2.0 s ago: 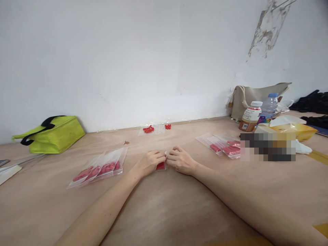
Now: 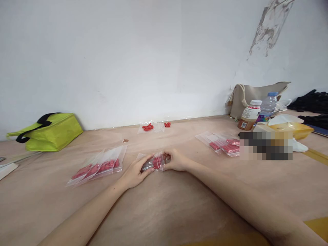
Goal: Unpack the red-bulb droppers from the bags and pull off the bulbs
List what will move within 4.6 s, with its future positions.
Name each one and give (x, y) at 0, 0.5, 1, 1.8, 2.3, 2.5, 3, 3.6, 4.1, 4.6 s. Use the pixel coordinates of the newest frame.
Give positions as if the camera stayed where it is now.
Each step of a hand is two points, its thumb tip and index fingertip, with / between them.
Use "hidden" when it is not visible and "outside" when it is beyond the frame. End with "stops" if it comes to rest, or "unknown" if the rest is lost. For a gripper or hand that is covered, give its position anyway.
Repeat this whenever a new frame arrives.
bunch of red-bulb droppers: hidden (159, 161) (167, 159) (185, 145) stops
pair of red-bulb droppers: hidden hidden hidden (154, 159) (154, 159) (154, 159) (154, 159) (154, 159) (157, 162) (166, 163)
right hand: (160, 170)/(159, 162) (162, 167)/(161, 162) (170, 164)/(164, 157) (185, 149)/(184, 148) (190, 144)/(189, 145) (193, 144)/(191, 145) (193, 144)/(192, 147) (174, 160)/(174, 164) (159, 165)/(162, 159) (166, 168)/(167, 165)

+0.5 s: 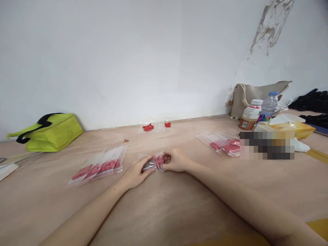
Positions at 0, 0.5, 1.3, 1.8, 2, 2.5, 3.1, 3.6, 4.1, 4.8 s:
bunch of red-bulb droppers: (160, 162) (168, 160) (186, 146) (187, 146) stops
pair of red-bulb droppers: hidden hidden (154, 159) (154, 159) (154, 159) (154, 159) (154, 159) (157, 162) (166, 163) (186, 140)
right hand: (163, 168)/(161, 163) (171, 164)/(164, 158) (186, 149)/(185, 148) (191, 144)/(190, 145) (193, 144)/(192, 145) (194, 144)/(193, 147) (175, 160)/(174, 165) (160, 165)/(163, 159) (167, 168)/(167, 165) (183, 141)/(185, 141)

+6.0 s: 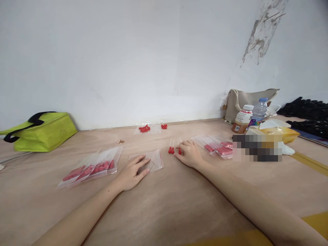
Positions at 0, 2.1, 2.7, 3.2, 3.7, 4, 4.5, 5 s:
clear zip bag: (152, 161) (106, 149) (105, 155) stops
clear zip bag: (223, 148) (217, 128) (159, 152) (160, 158) (158, 155) stops
left hand: (148, 170)/(150, 159) (106, 142)/(103, 139) (152, 158)/(153, 151) (157, 172)/(163, 157) (165, 164)/(168, 166) (161, 163)/(162, 166) (162, 167)/(160, 168) (166, 163)/(170, 164)
right hand: (175, 153)/(176, 150) (227, 125)/(227, 125) (163, 153)/(164, 154) (171, 160)/(169, 162) (168, 159)/(171, 161) (172, 161)/(173, 161) (170, 162)/(169, 162) (170, 162)/(168, 165)

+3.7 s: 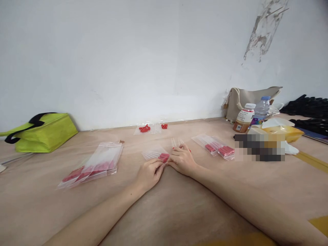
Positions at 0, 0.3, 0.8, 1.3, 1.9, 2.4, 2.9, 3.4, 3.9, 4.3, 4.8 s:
clear zip bag: (157, 156) (158, 156) (157, 157) (158, 155) (159, 158) (155, 163) (158, 163) stops
bunch of red-bulb droppers: hidden hidden hidden hidden hidden hidden hidden hidden (160, 162) (163, 163) (167, 162)
left hand: (165, 165)/(168, 166) (161, 164)/(162, 167) (162, 167)/(160, 168) (166, 163)/(170, 164) (159, 157)/(161, 161) (162, 161)/(166, 162) (158, 168)/(160, 159) (158, 167)/(159, 158) (158, 167)/(159, 159) (156, 170)/(156, 158) (156, 169)/(156, 158)
right hand: (168, 159)/(171, 162) (172, 161)/(173, 162) (170, 162)/(169, 163) (170, 162)/(168, 165) (167, 166)/(166, 168) (170, 162)/(166, 163) (168, 164)/(166, 165) (162, 172)/(162, 163) (163, 171)/(163, 162) (166, 170)/(164, 163) (167, 170)/(167, 162)

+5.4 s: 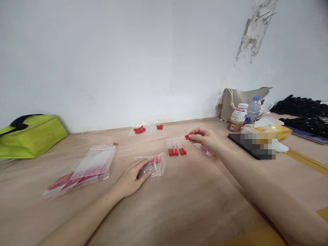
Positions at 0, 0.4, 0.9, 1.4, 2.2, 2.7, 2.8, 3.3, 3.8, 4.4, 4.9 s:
clear zip bag: (153, 165) (152, 165) (152, 165) (152, 166) (152, 166) (152, 166) (152, 166) (155, 172) (155, 172) (152, 166) (146, 166)
bunch of red-bulb droppers: (183, 138) (190, 142) (189, 146) (189, 148) (189, 148) (187, 149) stops
pair of red-bulb droppers: (154, 161) (154, 161) (154, 161) (154, 161) (154, 161) (154, 161) (154, 161) (157, 166) (160, 169) (184, 135) (175, 146)
left hand: (150, 172)/(151, 160) (150, 172)/(151, 160) (149, 172)/(150, 161) (149, 172)/(151, 161) (150, 172)/(152, 160) (148, 169)/(151, 161) (148, 168)/(150, 162) (154, 178)/(156, 163) (154, 182)/(156, 163) (149, 172)/(151, 166) (155, 175)/(157, 162)
right hand: (189, 136)/(190, 135) (188, 143)/(188, 142) (187, 142)/(189, 143) (188, 146)/(189, 145) (190, 145)/(190, 147) (189, 148)/(190, 150) (188, 146)/(187, 148) (161, 170)/(164, 169) (161, 176)/(162, 170) (189, 134)/(189, 133) (179, 148)/(174, 147)

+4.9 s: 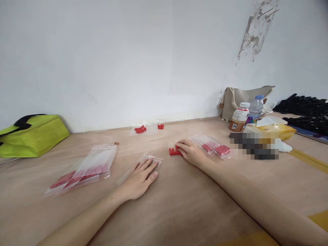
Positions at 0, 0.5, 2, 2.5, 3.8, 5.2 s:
clear zip bag: (147, 165) (142, 173) (93, 161) stops
clear zip bag of droppers: (220, 149) (220, 149) hidden (208, 133) (147, 179) (145, 183)
pair of red-bulb droppers: (176, 146) (167, 150) stops
left hand: (156, 174)/(158, 161) (143, 164)/(137, 159) (150, 171)/(150, 163) (149, 168)/(150, 160) (137, 161)/(135, 155) (162, 178)/(163, 179)

